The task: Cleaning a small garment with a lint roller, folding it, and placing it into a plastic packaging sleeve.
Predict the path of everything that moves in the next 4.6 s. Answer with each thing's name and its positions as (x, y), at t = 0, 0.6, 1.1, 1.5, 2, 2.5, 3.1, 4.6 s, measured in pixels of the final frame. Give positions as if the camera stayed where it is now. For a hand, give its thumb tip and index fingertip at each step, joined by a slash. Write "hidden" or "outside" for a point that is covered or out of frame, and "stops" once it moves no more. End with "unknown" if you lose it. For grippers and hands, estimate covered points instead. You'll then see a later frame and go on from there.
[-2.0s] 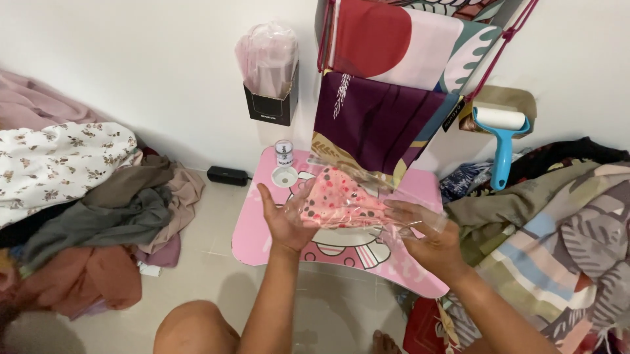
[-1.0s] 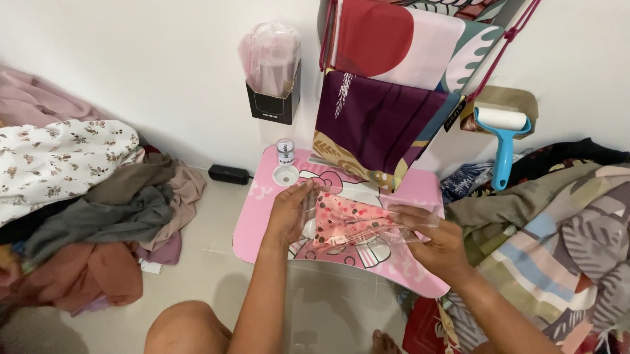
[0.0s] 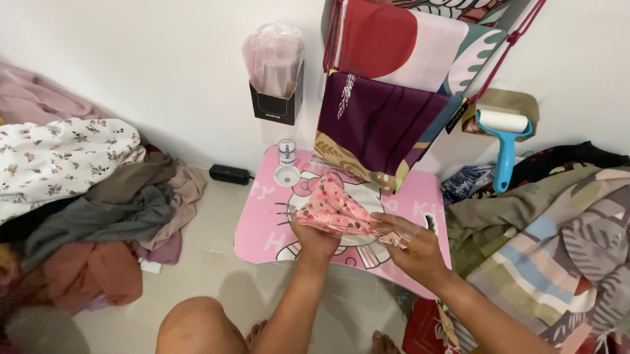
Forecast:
pink polka-dot garment: (336, 207) (339, 203) (348, 184) (339, 201) (336, 198) (338, 195) (338, 195) (345, 203)
clear plastic packaging sleeve: (349, 208) (356, 208) (362, 190) (351, 209) (350, 208) (349, 206) (349, 206) (356, 211)
left hand: (291, 196)/(325, 182) (305, 191)/(332, 180) (299, 182)/(338, 174) (294, 190)/(322, 176) (307, 183)/(336, 179) (310, 192)/(338, 187) (312, 187)/(343, 184) (315, 192)/(339, 184)
right hand: (378, 233)/(373, 231) (380, 227)/(375, 223) (384, 222)/(383, 203) (361, 240)/(358, 221) (363, 251)/(354, 229) (361, 253)/(350, 217) (358, 250)/(346, 223) (365, 254)/(359, 209)

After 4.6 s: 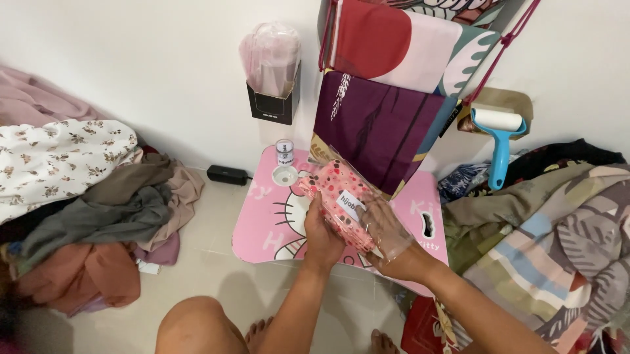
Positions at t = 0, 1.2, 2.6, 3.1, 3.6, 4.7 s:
pink polka-dot garment: (343, 202) (347, 228) (353, 231) (349, 238) (349, 239) (359, 224)
clear plastic packaging sleeve: (353, 209) (354, 237) (360, 242) (356, 249) (358, 250) (363, 229)
left hand: (313, 191)/(336, 183) (308, 211)/(344, 208) (302, 219)/(334, 213) (309, 229)/(344, 218) (317, 220)/(333, 218) (340, 210)/(322, 199)
right hand: (362, 253)/(356, 207) (360, 262)/(339, 235) (357, 280)/(340, 256) (356, 280)/(342, 250) (357, 282)/(336, 255) (378, 242)/(372, 238)

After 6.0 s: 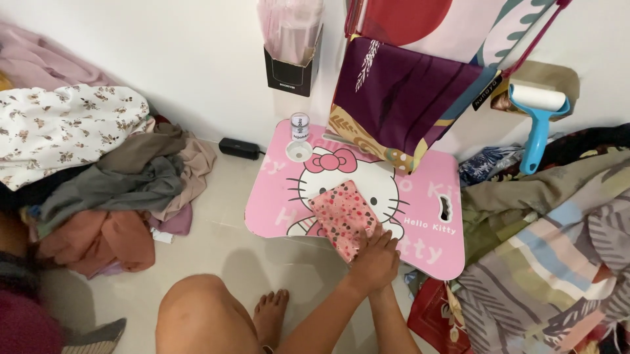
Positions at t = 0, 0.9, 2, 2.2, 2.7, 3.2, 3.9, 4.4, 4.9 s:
pink polka-dot garment: (345, 216) (344, 212) (357, 206) (355, 208) (344, 211) (348, 212) (354, 227) (365, 231) (398, 221)
clear plastic packaging sleeve: (348, 220) (346, 217) (360, 219) (358, 220) (350, 223) (356, 220) (354, 228) (365, 231) (400, 205)
left hand: (398, 253)/(395, 239) (385, 252)/(381, 245) (333, 220)/(328, 213) (340, 212)/(342, 227) (325, 206)/(332, 210) (331, 212)/(337, 211) (341, 241)/(347, 238) (351, 246)/(348, 258) (386, 211)/(374, 193)
right hand: (417, 261)/(418, 253) (385, 226)/(383, 216) (351, 245)/(344, 221) (352, 249)/(344, 222) (355, 257)/(340, 235) (387, 260)/(372, 232) (369, 249)/(350, 250) (378, 235)/(387, 231) (420, 201)/(423, 198)

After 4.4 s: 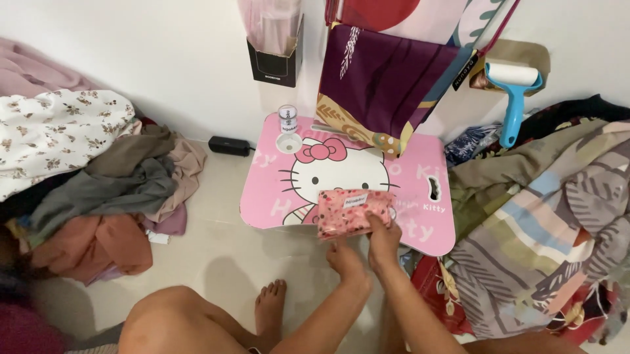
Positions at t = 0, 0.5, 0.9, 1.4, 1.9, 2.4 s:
pink polka-dot garment: (354, 211) (383, 196) (399, 187) (393, 177) (374, 178) (369, 187)
clear plastic packaging sleeve: (354, 211) (384, 181) (403, 172) (396, 163) (373, 187) (369, 194)
left hand: (342, 227)/(340, 240) (370, 187)/(359, 172) (383, 199)/(372, 170) (370, 193)/(367, 170) (355, 204)/(359, 193) (346, 221)/(346, 218)
right hand: (366, 214)/(375, 210) (402, 176)/(405, 172) (424, 154)/(424, 155) (414, 154)/(415, 151) (388, 213)/(390, 197) (389, 234)/(387, 226)

